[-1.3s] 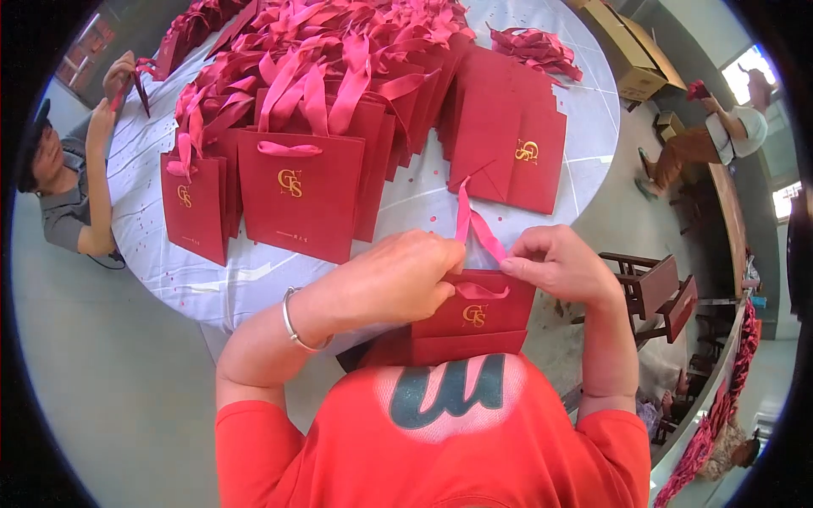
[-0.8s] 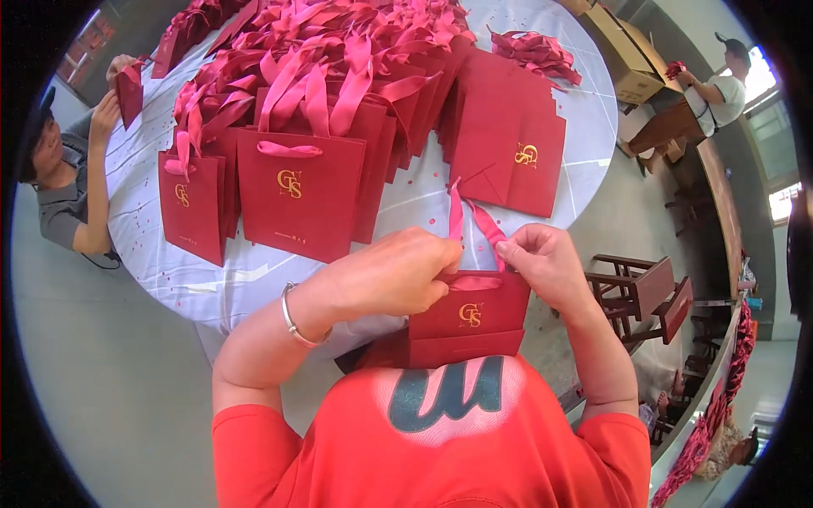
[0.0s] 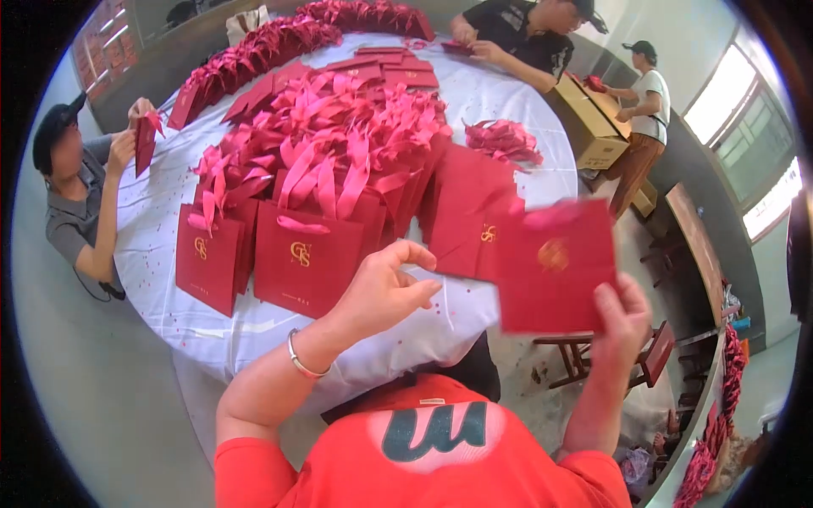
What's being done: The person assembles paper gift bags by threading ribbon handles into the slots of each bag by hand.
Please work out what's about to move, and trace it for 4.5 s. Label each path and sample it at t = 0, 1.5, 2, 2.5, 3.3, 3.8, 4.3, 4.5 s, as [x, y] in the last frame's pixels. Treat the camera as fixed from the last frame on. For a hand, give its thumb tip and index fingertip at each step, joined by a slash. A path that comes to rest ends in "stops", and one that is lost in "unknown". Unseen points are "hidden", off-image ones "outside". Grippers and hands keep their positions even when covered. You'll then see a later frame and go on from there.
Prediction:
red paper gift bag with gold logo: [555, 267] [432, 324] [432, 335] stops
pink satin ribbon: [549, 217] [426, 239] stops
pink satin ribbon: hidden hidden [519, 170] [529, 195] [509, 305] [523, 288] [522, 279] [520, 278]
left hand: [439, 287]/[434, 271] [422, 296]/[424, 279] [424, 302]/[421, 284] [423, 299]/[419, 283] [423, 294]/[416, 280] [432, 288]/[434, 292] stops
right hand: [598, 290]/[598, 273] [483, 289]/[498, 264] [527, 176]/[530, 168] [542, 209]/[544, 210] [477, 308]/[481, 294] [460, 318]/[460, 309] [460, 303]/[467, 293] [456, 301]/[462, 292]

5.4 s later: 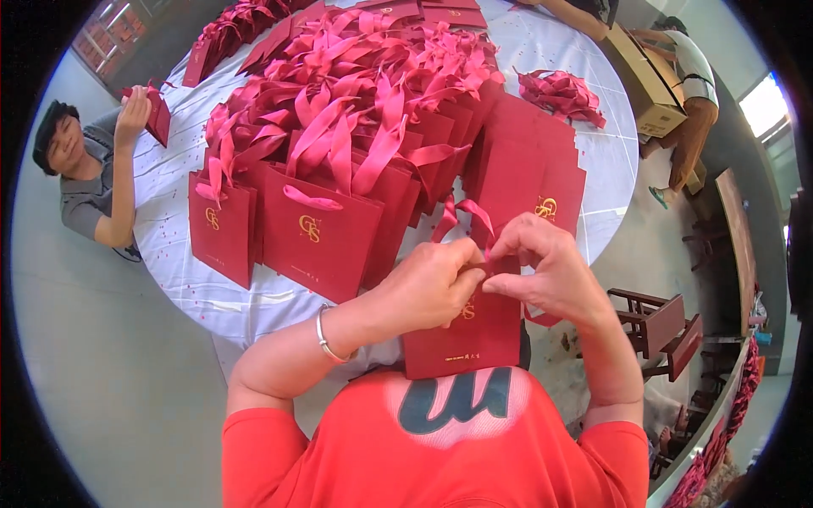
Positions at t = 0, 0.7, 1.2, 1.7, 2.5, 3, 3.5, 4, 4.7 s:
red paper gift bag with gold logo: [462, 326] [462, 335] [468, 342] [464, 337] [463, 337] [464, 340] [464, 338] stops
pink satin ribbon: [461, 208] [459, 214] [461, 223] [455, 223] [452, 229] [453, 230] [452, 227] stops
pink satin ribbon: [540, 317] [551, 318] [501, 262] [492, 253] [498, 255] [499, 251] [508, 291] [509, 307] [549, 306]
left hand: [480, 275]/[475, 274] [490, 291]/[472, 284] [494, 295]/[476, 296] [486, 290]/[476, 288] [493, 294]/[484, 288] [493, 292]/[486, 286] [491, 290]/[483, 286] [491, 288]/[486, 286] [486, 281]/[479, 290]
right hand: [494, 277]/[501, 257] [485, 276]/[480, 262] [490, 176]/[494, 170] [496, 222]/[512, 220] [485, 214]/[503, 221] [502, 205]/[519, 217] [526, 308]/[542, 300] [517, 328]/[532, 329] [613, 342]/[612, 323]

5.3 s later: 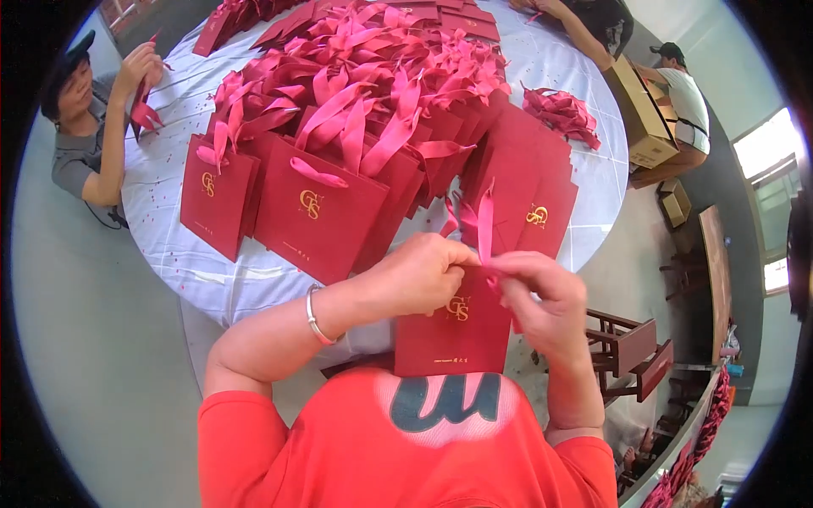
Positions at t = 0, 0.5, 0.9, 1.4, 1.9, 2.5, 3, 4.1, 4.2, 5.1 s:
red paper gift bag with gold logo: [453, 323] [467, 318] stops
pink satin ribbon: [490, 264] [494, 248] [496, 239] [487, 239] [486, 235] [485, 233] [483, 230] [487, 231] stops
left hand: [460, 272]/[472, 271] [448, 266]/[456, 270] [450, 265]/[453, 273] [457, 267]/[454, 276] [460, 273]/[464, 276] [464, 279]/[470, 280] [467, 280]/[469, 275] [459, 281]/[458, 277] stops
right hand: [505, 279]/[504, 266] [502, 266]/[503, 261] [496, 274]/[496, 261] [489, 271]/[490, 260] [486, 278]/[491, 262] [486, 274]/[491, 261] [484, 266]/[487, 259] [484, 268]/[489, 260] [484, 268]/[490, 260] [491, 274]/[498, 262]

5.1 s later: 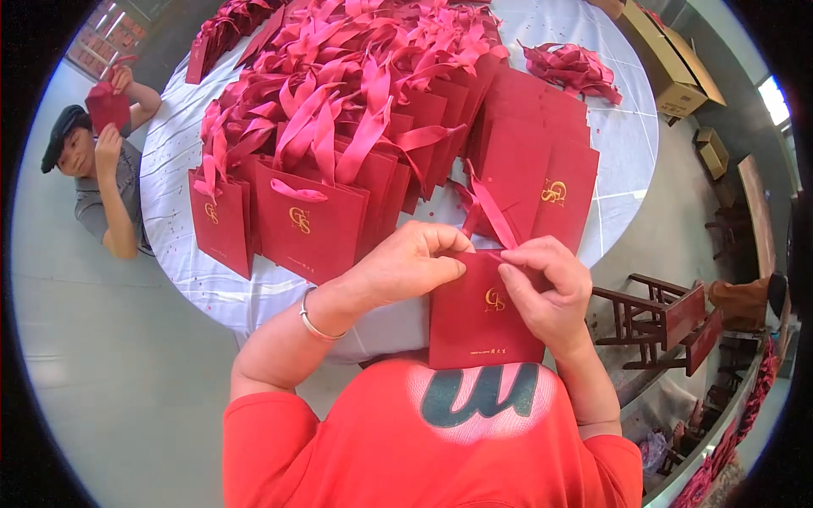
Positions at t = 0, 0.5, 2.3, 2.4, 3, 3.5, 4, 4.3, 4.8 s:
pink satin ribbon: [473, 210] [472, 211] [469, 212] [469, 211] hidden hidden [490, 228] [492, 224] [467, 224]
pink satin ribbon: [498, 221] [501, 224] [493, 220] [493, 220] [526, 315] [491, 291] [504, 278] [515, 282] [492, 297]
left hand: [462, 271]/[475, 267] [455, 265]/[475, 259] [454, 269]/[478, 259] [453, 268]/[478, 258] [466, 287]/[460, 270] [462, 278]/[456, 261] [462, 276]/[456, 253] [481, 287]/[454, 266] [475, 242]/[485, 254]
right hand: [504, 267]/[509, 254] [489, 286]/[492, 279] [472, 279]/[484, 279] [472, 279]/[483, 277] [481, 272]/[470, 265] [468, 245]/[475, 227] [538, 197]/[556, 191] [542, 302]/[550, 298] [522, 310]/[522, 297]

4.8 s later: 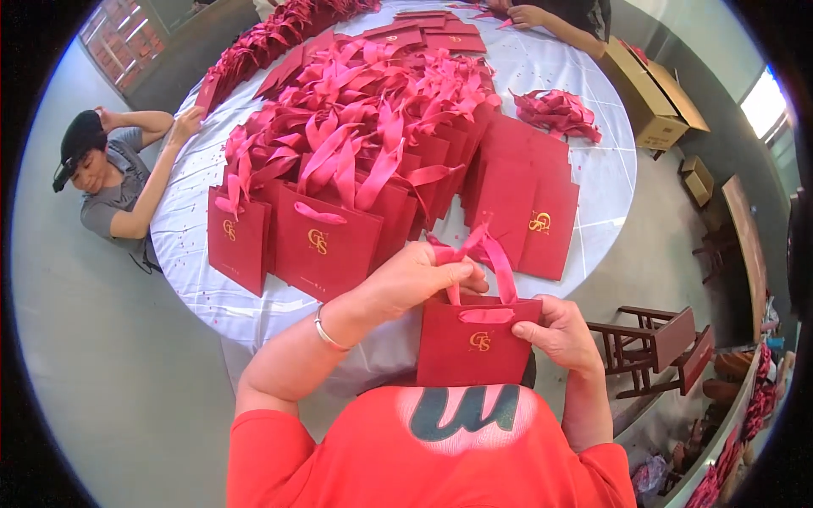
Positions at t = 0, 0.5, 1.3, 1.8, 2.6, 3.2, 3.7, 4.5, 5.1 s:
red paper gift bag with gold logo: [476, 343] [473, 344] [328, 244] [305, 272] stops
red paper gift bag with gold logo: [523, 221] [523, 221] [523, 221] [523, 221] [523, 221] [523, 221] [523, 221] [511, 272] [471, 339]
pink satin ribbon: [486, 315] [481, 320] [337, 196] [299, 238] stops
pink satin ribbon: hidden hidden hidden hidden [547, 108] [558, 46] [572, 166] [579, 257] [579, 257]
left hand: [471, 266]/[479, 278] [453, 231]/[467, 261] [204, 246]/[201, 227] [313, 309]/[275, 276] [490, 297]/[487, 278] [492, 302]/[489, 282] [489, 299]/[487, 275] [485, 281]/[498, 250] [486, 308]/[491, 301]
right hand: [514, 327]/[513, 317] [510, 327]/[511, 321] [386, 233]/[391, 216] [434, 271]/[440, 267] [540, 120]/[539, 111] [580, 12]/[574, 15] [583, 167]/[592, 171] [529, 297]/[530, 285] [490, 351]/[488, 343]

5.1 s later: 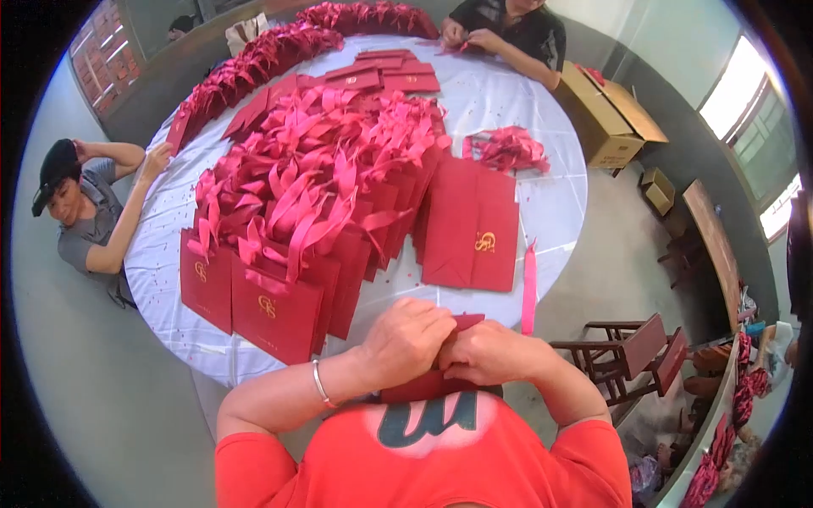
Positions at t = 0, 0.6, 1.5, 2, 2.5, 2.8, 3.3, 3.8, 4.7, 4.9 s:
left hand: [441, 336]/[446, 330] [434, 327]/[430, 318] [437, 338]/[453, 331] [437, 341]/[448, 337] [433, 346]/[445, 338] [433, 345]/[442, 337] [442, 338]/[441, 337] [438, 335]/[439, 327] stops
right hand: [450, 376]/[448, 368] [462, 343]/[457, 339] [464, 322]/[467, 312] [456, 323]/[459, 317] [453, 324]/[454, 318] [452, 325]/[454, 318] [464, 324]/[467, 313] [457, 339]/[462, 333] [451, 327]/[459, 323] [440, 329]/[451, 320]

